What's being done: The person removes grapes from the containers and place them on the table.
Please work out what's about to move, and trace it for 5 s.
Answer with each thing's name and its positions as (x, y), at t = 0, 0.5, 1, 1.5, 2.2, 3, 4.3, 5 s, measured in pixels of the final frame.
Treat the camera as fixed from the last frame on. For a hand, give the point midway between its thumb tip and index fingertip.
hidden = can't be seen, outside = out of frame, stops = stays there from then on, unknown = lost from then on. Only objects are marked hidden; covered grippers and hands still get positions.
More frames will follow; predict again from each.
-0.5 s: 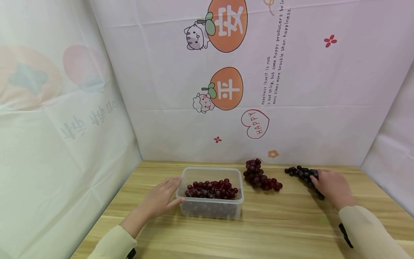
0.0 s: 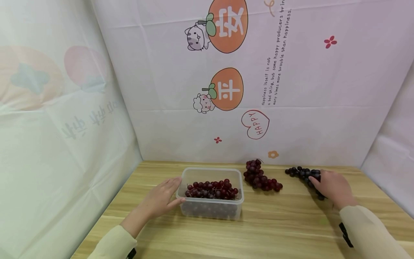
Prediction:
right hand: (320, 181) (321, 177) (322, 176) (324, 175) (325, 170) (302, 157) (241, 160) (224, 176)

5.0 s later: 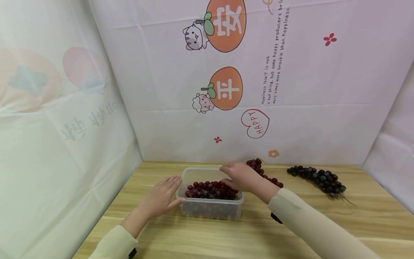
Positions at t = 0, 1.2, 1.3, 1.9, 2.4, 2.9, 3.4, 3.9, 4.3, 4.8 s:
right hand: (224, 176) (218, 186) (218, 187) stops

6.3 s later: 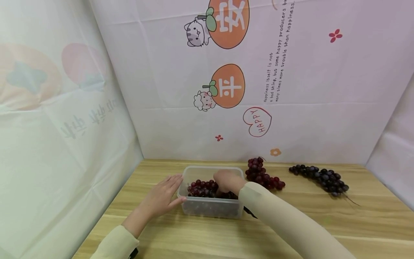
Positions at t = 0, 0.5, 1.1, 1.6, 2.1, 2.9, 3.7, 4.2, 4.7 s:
right hand: (226, 189) (223, 188) (226, 188) (227, 191) (228, 191) (226, 188) (224, 186) (217, 179) (216, 175)

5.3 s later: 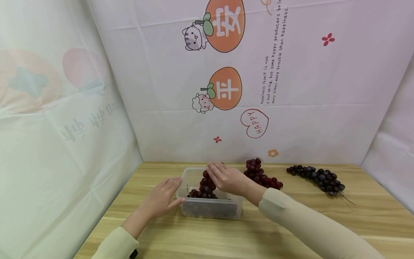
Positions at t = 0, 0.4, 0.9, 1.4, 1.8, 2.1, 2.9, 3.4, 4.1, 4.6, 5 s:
bunch of red grapes: (209, 182) (211, 179) (212, 175) (216, 172) (221, 167) (223, 164) (232, 149) (248, 144) (267, 150) (273, 162) (274, 172)
right hand: (215, 172) (215, 170) (218, 164) (223, 159) (227, 156) (231, 152) (244, 137) (260, 132) (281, 137) (288, 149) (286, 159)

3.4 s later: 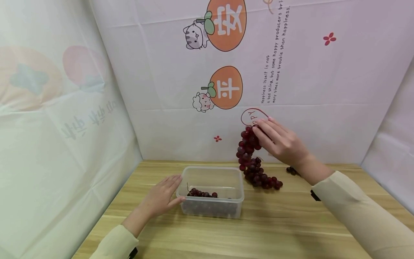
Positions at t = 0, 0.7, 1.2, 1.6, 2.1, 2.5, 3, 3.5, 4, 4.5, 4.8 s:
bunch of red grapes: (249, 144) (268, 150) (273, 162) (274, 171) (268, 182) (265, 187) (266, 191) (270, 196) (272, 200) (274, 202) (275, 204)
right hand: (261, 131) (282, 137) (289, 149) (287, 159) (280, 169) (277, 176) (276, 182) (280, 187) (283, 195) (285, 201) (284, 203)

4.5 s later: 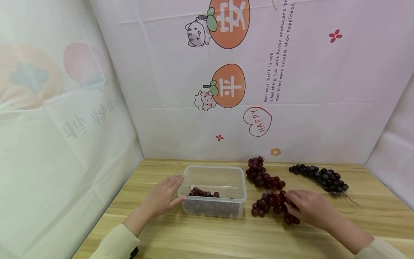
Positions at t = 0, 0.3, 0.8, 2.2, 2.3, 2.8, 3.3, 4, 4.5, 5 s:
bunch of red grapes: (277, 203) (278, 205) (281, 209) (281, 211) (281, 211) (281, 211) (281, 211) (281, 211) (281, 211) (293, 208)
right hand: (289, 202) (287, 204) (291, 211) (287, 194) (287, 193) (279, 187) (259, 181) (234, 177) (221, 179) (213, 188)

